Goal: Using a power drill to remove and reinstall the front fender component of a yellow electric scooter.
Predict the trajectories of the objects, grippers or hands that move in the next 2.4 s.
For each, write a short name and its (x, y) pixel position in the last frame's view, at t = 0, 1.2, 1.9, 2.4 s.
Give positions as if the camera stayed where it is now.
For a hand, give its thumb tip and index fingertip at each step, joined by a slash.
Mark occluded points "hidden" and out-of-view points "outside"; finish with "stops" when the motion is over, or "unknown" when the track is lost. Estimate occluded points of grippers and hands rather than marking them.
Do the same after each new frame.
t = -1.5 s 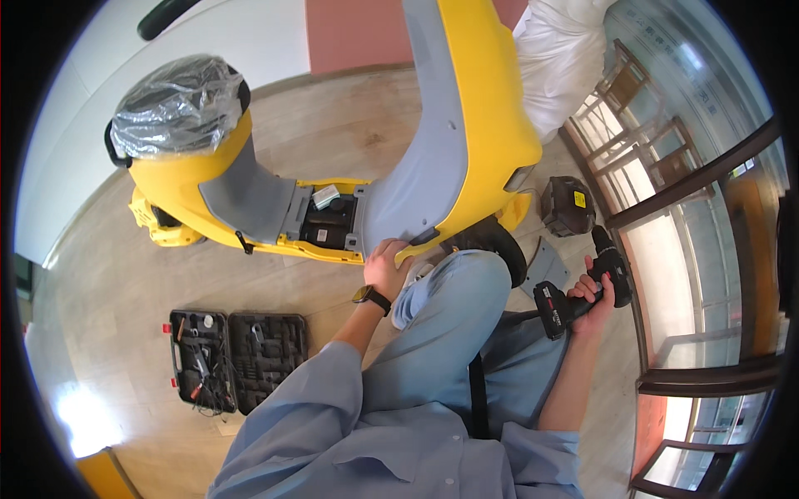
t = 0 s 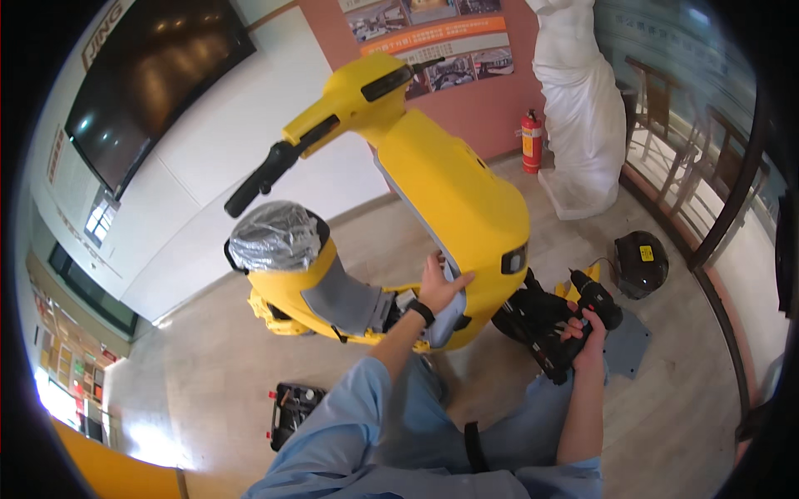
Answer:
black cordless power drill: (584, 319) (577, 315) (550, 358) (484, 365)
left hand: (467, 276)/(438, 254) (469, 274)/(437, 241) (451, 256)/(445, 242) (435, 293)/(442, 293)
right hand: (585, 309)/(572, 302) (582, 315)/(573, 291) (546, 372)/(537, 346) (480, 383)/(474, 362)

